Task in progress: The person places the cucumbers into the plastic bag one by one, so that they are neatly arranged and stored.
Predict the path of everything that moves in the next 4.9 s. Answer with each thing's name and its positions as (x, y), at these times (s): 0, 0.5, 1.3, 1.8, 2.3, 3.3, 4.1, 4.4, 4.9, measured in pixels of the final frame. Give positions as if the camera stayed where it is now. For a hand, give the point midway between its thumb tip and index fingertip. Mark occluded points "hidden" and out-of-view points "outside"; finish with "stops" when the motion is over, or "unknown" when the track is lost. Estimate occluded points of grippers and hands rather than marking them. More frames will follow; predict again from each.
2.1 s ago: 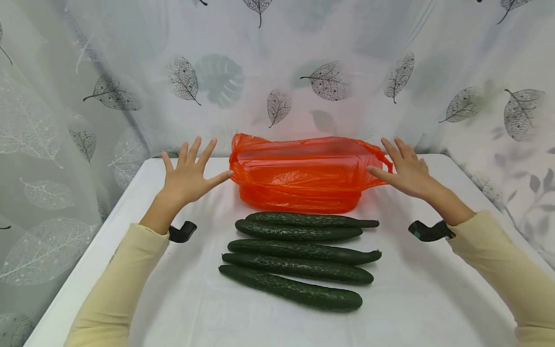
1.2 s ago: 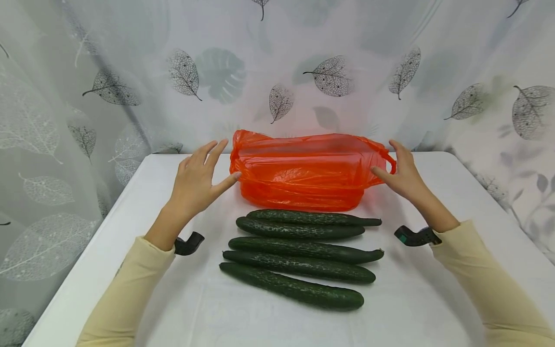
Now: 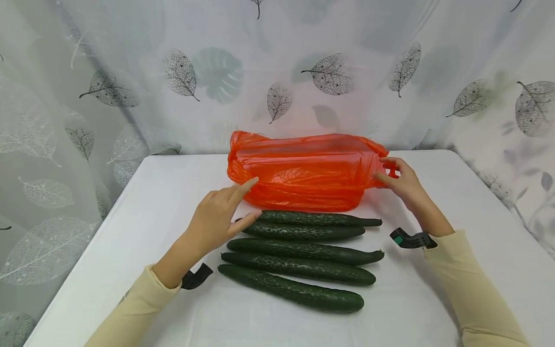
left hand: (261, 196) (271, 218) (287, 248) (301, 292) (303, 299) (300, 301) (306, 302) (309, 304) (315, 295)

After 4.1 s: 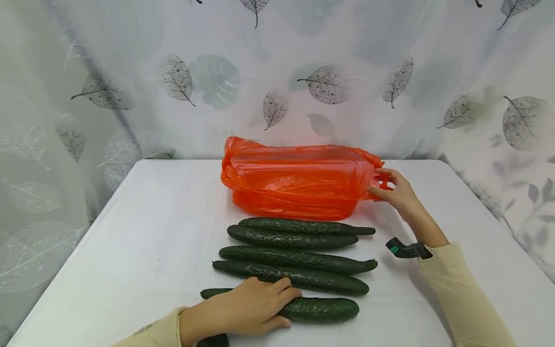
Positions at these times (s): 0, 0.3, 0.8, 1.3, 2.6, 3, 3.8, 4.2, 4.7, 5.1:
red plastic bag: (297, 180) (297, 180) (297, 181) (297, 180) (297, 177) (298, 172) (304, 195) (307, 193) (309, 192) (310, 169)
thick green cucumber: (284, 307) (287, 306) (294, 295) (293, 273) (307, 217) (309, 203) (313, 175) (312, 171) (310, 175) (306, 184)
left hand: (300, 311) (303, 313) (309, 303) (309, 280) (319, 222) (320, 206) (324, 178) (324, 173) (322, 176) (320, 184)

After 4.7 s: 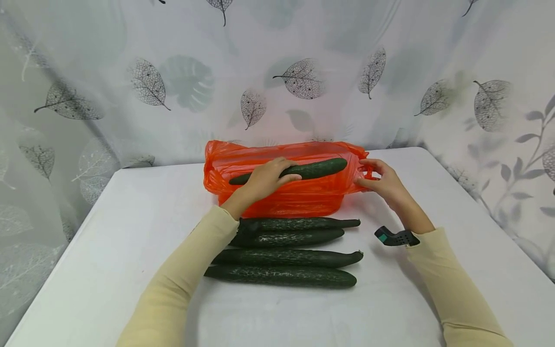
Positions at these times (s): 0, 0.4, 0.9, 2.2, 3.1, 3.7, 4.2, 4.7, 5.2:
red plastic bag: (292, 189) (292, 166) (292, 170) stops
thick green cucumber: (290, 173) (289, 181) (286, 187) (295, 188) (298, 196) stops
left hand: (303, 172) (302, 181) (299, 188) (305, 190) (302, 198) (299, 199) (295, 195) (298, 190) (301, 195)

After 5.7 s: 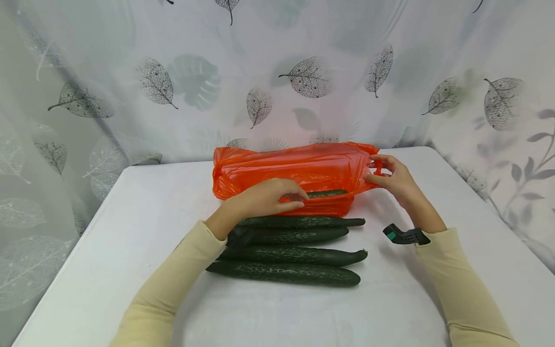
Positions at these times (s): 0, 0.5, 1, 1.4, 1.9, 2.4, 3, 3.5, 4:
long green cucumber: (284, 273) (284, 273) (284, 273) (284, 273) (284, 273) (284, 273) (286, 277) (284, 286) (283, 287)
left hand: (307, 207) (302, 225) (293, 236) (287, 239) (286, 239) (287, 240) stops

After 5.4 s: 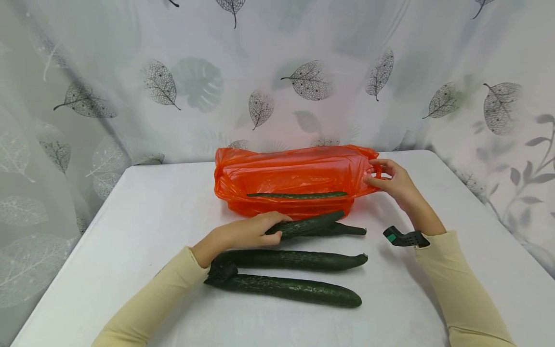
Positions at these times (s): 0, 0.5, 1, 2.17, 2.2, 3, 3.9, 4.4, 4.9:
red plastic bag: (291, 179) (291, 179) (291, 180) (298, 168) (298, 168) (299, 162) (298, 164) (298, 167) (298, 170)
short green cucumber: (283, 230) (282, 229) (288, 220) (304, 193) (304, 191) (306, 178) (299, 182) (296, 185) (291, 187)
left hand: (290, 230) (293, 233) (299, 225) (311, 198) (312, 196) (312, 180) (306, 183) (304, 187) (301, 187)

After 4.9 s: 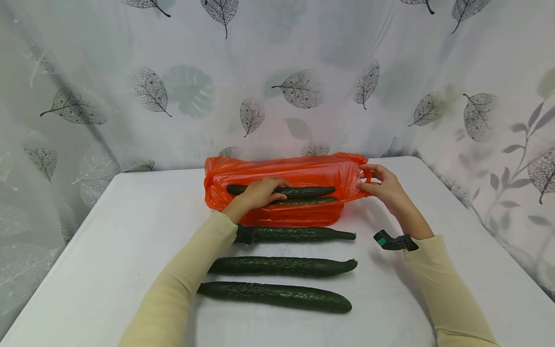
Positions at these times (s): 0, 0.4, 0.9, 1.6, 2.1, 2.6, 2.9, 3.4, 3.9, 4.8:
left hand: (292, 193) (290, 194) (289, 194) (285, 192) (286, 192) (291, 197) (294, 202) (297, 219) (295, 233) (293, 265)

